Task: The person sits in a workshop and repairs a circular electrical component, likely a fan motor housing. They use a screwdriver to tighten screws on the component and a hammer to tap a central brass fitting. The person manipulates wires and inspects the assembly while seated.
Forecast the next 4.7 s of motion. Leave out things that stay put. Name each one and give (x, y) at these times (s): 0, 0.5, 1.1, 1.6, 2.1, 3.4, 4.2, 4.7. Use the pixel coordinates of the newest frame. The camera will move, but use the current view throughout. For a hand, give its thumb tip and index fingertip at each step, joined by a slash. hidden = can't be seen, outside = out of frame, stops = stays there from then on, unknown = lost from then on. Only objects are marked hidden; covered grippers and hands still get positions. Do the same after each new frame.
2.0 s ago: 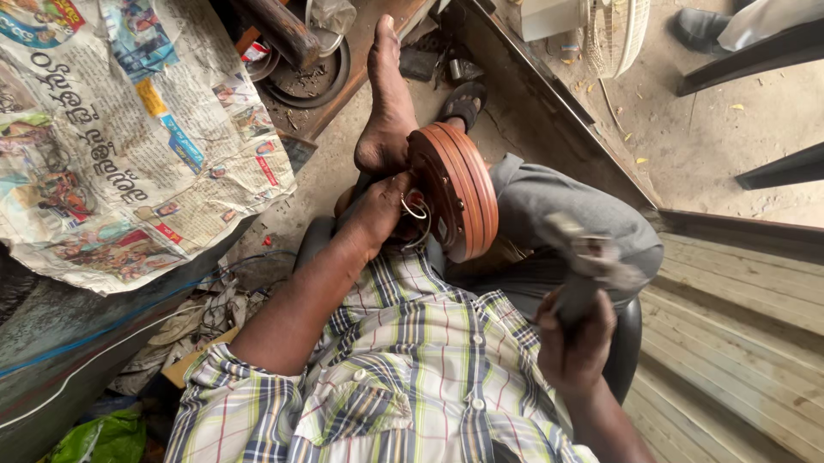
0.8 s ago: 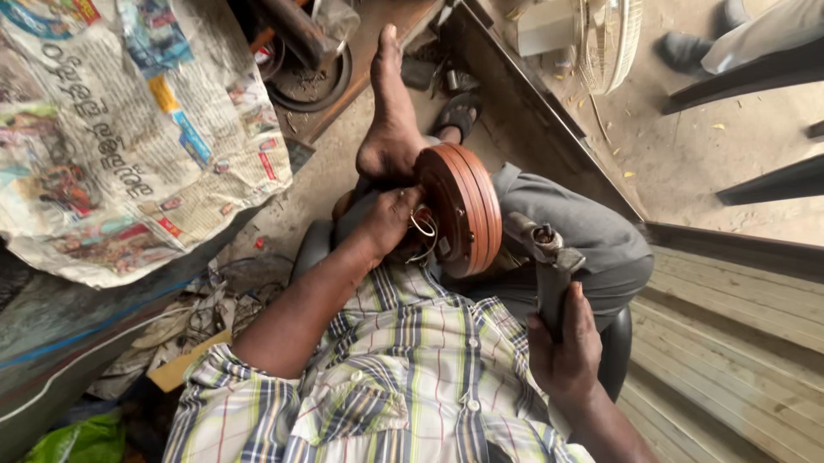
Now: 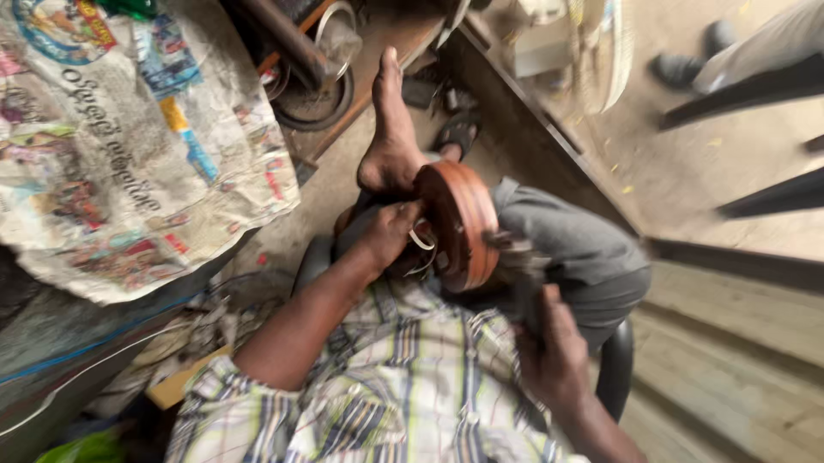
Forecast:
round reddish-brown fan motor: (456, 225) (467, 219) (459, 227) (475, 222) (482, 209) (502, 205) stops
black-handled hammer: (527, 286) (504, 134) outside stops
left hand: (418, 200)/(432, 208) (427, 193)/(440, 209) (420, 206)/(430, 225) (478, 207)/(442, 196) (514, 211)/(479, 183) (497, 205)/(497, 197) (529, 221)/(479, 191) (506, 223)/(510, 193)
right hand: (525, 320)/(552, 283) (506, 199)/(516, 135) (439, 112)/(468, 40) (509, 236)/(523, 192) (533, 208)/(530, 192) (549, 187)/(548, 198) stops

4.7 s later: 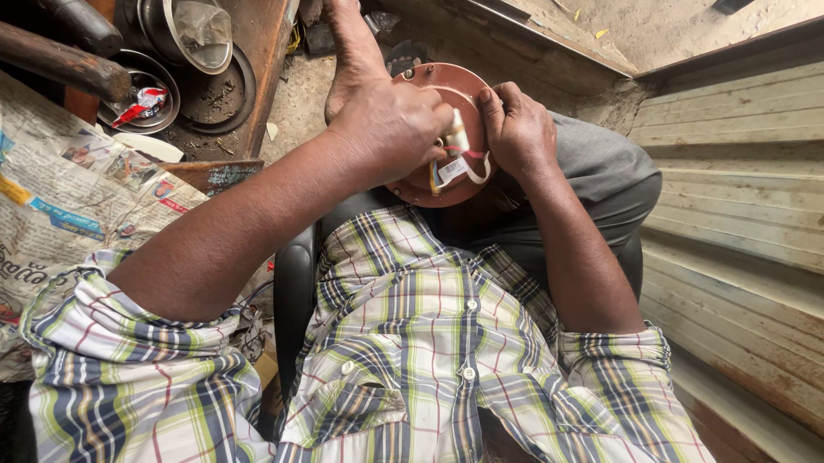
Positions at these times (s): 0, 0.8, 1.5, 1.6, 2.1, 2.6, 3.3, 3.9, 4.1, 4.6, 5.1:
left hand: (444, 153)/(431, 120) (441, 145)/(431, 138) (430, 154)/(429, 144) (435, 158)/(434, 149) (422, 141)/(414, 119) (444, 154)/(415, 130) (454, 146)/(430, 143) (435, 145)/(432, 141) (437, 159)/(435, 138) (449, 161)/(433, 131) (460, 163)/(405, 111)

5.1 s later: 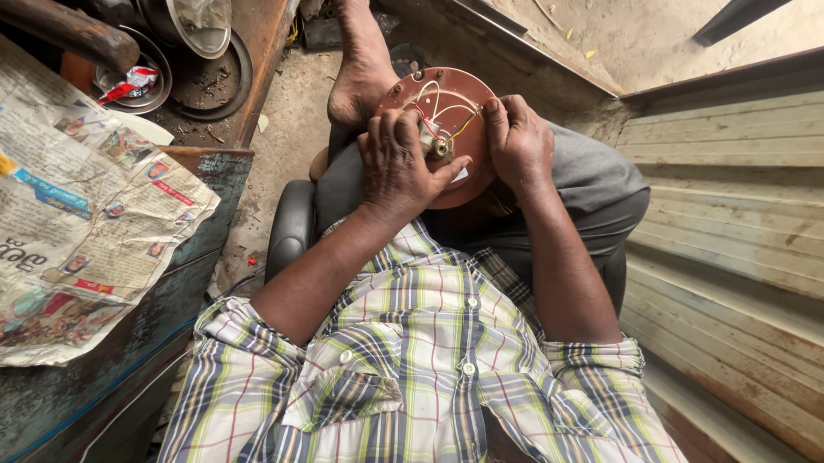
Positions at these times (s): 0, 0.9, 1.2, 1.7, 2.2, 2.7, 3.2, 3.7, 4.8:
round reddish-brown fan motor: (440, 138) (444, 152) (452, 136) (432, 140) (454, 149) (450, 150) (438, 170) (441, 156) (447, 161)
black-handled hammer: (103, 8) (103, 8) (103, 8) (103, 8) (103, 8) (103, 8) outside (605, 54) (559, 169)
left hand: (466, 166)/(418, 112) (464, 171)/(423, 140) (454, 162)/(405, 127) (420, 151)/(382, 128) (445, 160)/(411, 123) (437, 169)/(391, 112) (422, 170)/(381, 115) (434, 170)/(393, 118) (434, 180)/(405, 127)
right hand: (491, 101)/(495, 111) (490, 108)/(486, 108) (499, 165)/(509, 145) (439, 201)/(484, 168) (452, 218)/(495, 181) (365, 53)/outside (144, 1)/outside (575, 148)/(575, 85) (578, 221)/(590, 161)

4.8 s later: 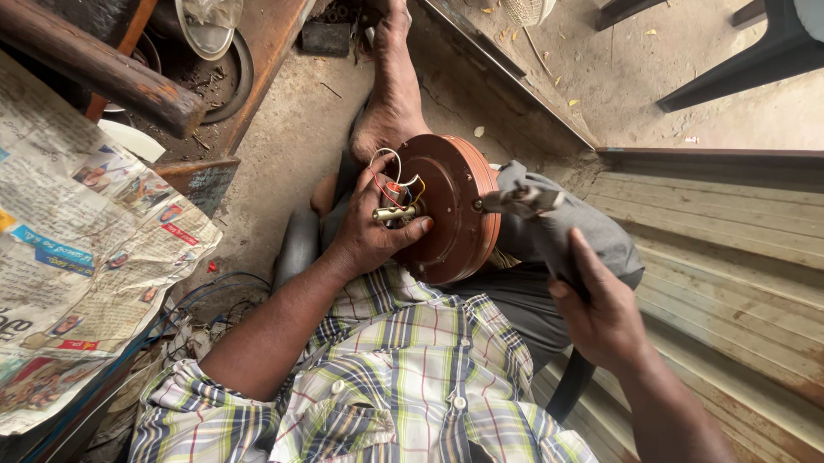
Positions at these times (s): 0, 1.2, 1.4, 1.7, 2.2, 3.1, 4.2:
round reddish-brown fan motor: (440, 208) (432, 202) (428, 212) (428, 206) (412, 204) (434, 232) (428, 190)
black-handled hammer: (551, 238) (526, 237) (548, 237) (534, 234) (505, 226) (239, 24) outside
left hand: (427, 228)/(400, 167) (414, 220)/(380, 152) (412, 223)/(384, 164) (414, 218)/(379, 155) (393, 214)/(358, 147) (420, 224)/(394, 159) (431, 210)/(383, 146)
right hand: (560, 287)/(580, 235) (530, 277)/(542, 227) (547, 281)/(573, 227) (532, 279)/(556, 225) (519, 263)/(535, 209) (304, 117)/(261, 36) (484, 196)/(451, 171)

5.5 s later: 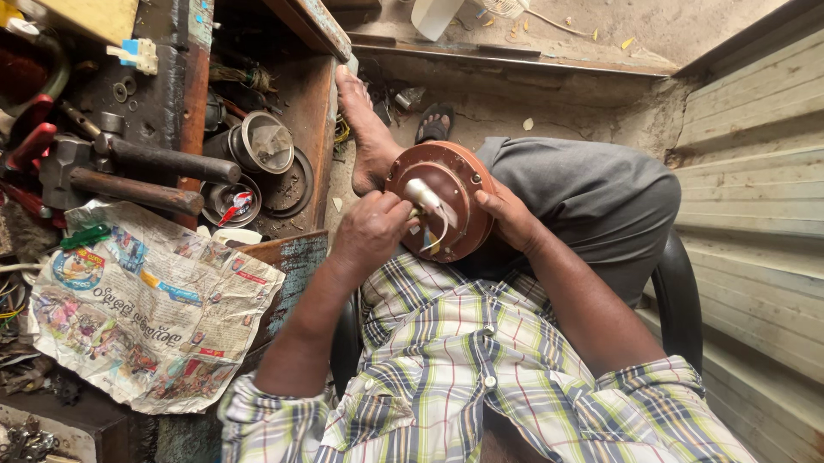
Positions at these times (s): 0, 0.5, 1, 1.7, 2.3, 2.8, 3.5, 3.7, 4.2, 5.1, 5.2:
round reddish-brown fan motor: (439, 201) (439, 201) (436, 204) (437, 204) (435, 201) (434, 198) (483, 207) (627, 271) outside (655, 427) (659, 433)
left hand: (415, 221)/(407, 214) (402, 226)/(392, 209) (417, 218)/(395, 233) (417, 225)/(399, 221) (441, 217)/(397, 199) (441, 210)/(398, 188) (487, 225)/(433, 131) outside/(759, 142) unknown
right hand: (480, 192)/(459, 168) (484, 194)/(460, 167) (480, 196)/(457, 170) (479, 197)/(457, 167) (478, 193)/(454, 169) (476, 189)/(452, 166) (543, 288)/(523, 186) (588, 288)/(562, 170) (533, 190)/(460, 170) (334, 143)/(341, 201) (338, 143)/(338, 196)

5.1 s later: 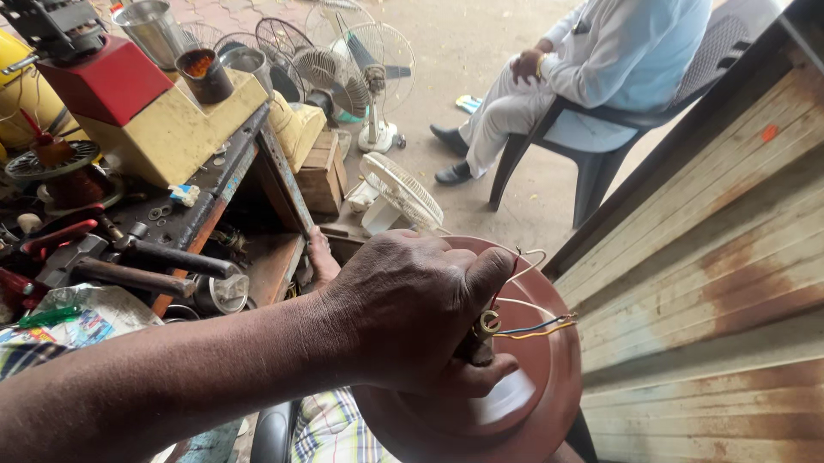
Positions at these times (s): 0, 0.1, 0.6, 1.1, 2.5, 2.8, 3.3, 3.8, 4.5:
round reddish-brown fan motor: (476, 354) (479, 359) (544, 388) (575, 406) (424, 308) (444, 304) (453, 323) (445, 322) (438, 317)
left hand: (503, 371)/(496, 271) (509, 371)/(499, 275) (565, 407)/(545, 307) (601, 455)/(600, 345) (428, 309)/(405, 272) (452, 308)/(429, 271) (461, 325)/(444, 287) (450, 325)/(440, 280) (451, 321)/(435, 274)
right hand: (331, 231)/(316, 281) (333, 230)/(315, 278) (322, 229)/(301, 267) (319, 227)/(298, 256) (458, 299)/(444, 288) (481, 305)/(471, 289) (493, 330)/(484, 311) (478, 329)/(477, 310) (477, 316)/(473, 303)

